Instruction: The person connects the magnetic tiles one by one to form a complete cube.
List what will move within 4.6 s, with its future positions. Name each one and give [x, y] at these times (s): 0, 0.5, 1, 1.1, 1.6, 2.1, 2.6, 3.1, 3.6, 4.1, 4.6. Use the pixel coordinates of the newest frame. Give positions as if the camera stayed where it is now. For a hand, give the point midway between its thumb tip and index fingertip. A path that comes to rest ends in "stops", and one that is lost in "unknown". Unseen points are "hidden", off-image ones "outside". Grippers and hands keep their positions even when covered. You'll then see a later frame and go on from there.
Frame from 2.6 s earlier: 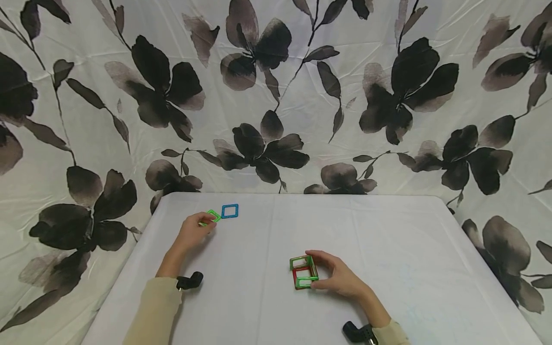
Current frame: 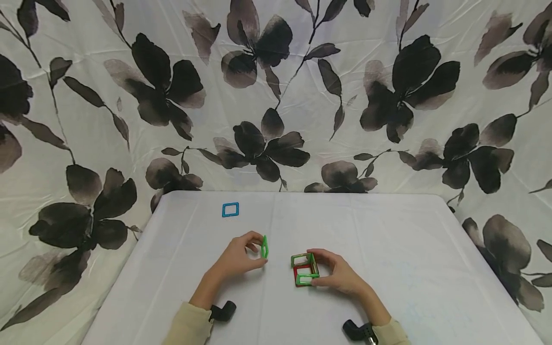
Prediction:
green square magnetic tile: [264, 247] [282, 263] [288, 266] [289, 267] [292, 267] [293, 268] [293, 269] [294, 273] [295, 275] [294, 272] [292, 268]
left hand: [259, 248] [277, 263] [282, 266] [284, 267] [286, 267] [288, 267] [289, 266] [288, 265] [285, 262] [287, 262] [289, 268]
right hand: [301, 265] [301, 265] [300, 264] [301, 264] [300, 265] [302, 264] [302, 277] [301, 278] [307, 262] stops

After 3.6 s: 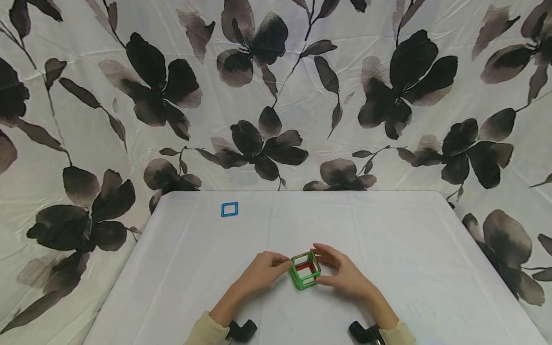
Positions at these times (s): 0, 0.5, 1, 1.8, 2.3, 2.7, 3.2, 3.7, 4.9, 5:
left hand: [284, 261] [286, 261] [289, 267] [287, 263] [288, 264] [288, 265] [262, 243] [221, 213] stops
right hand: [306, 260] [305, 264] [304, 261] [302, 273] [303, 260] stops

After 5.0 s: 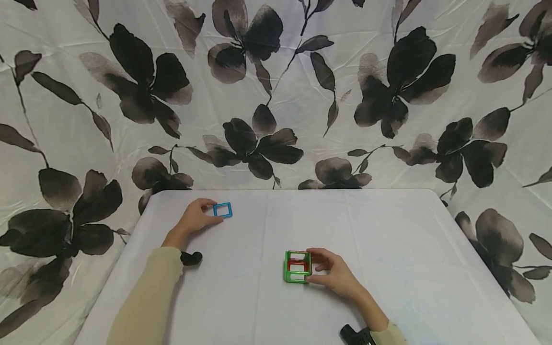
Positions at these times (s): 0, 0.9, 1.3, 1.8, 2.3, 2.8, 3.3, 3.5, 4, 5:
blue square magnetic tile: [223, 210] [259, 236] [278, 249] [295, 259] stops
left hand: [213, 210] [248, 235] [268, 249] [284, 258] [286, 258] [288, 259] [286, 260] [283, 258] [280, 263] [276, 253]

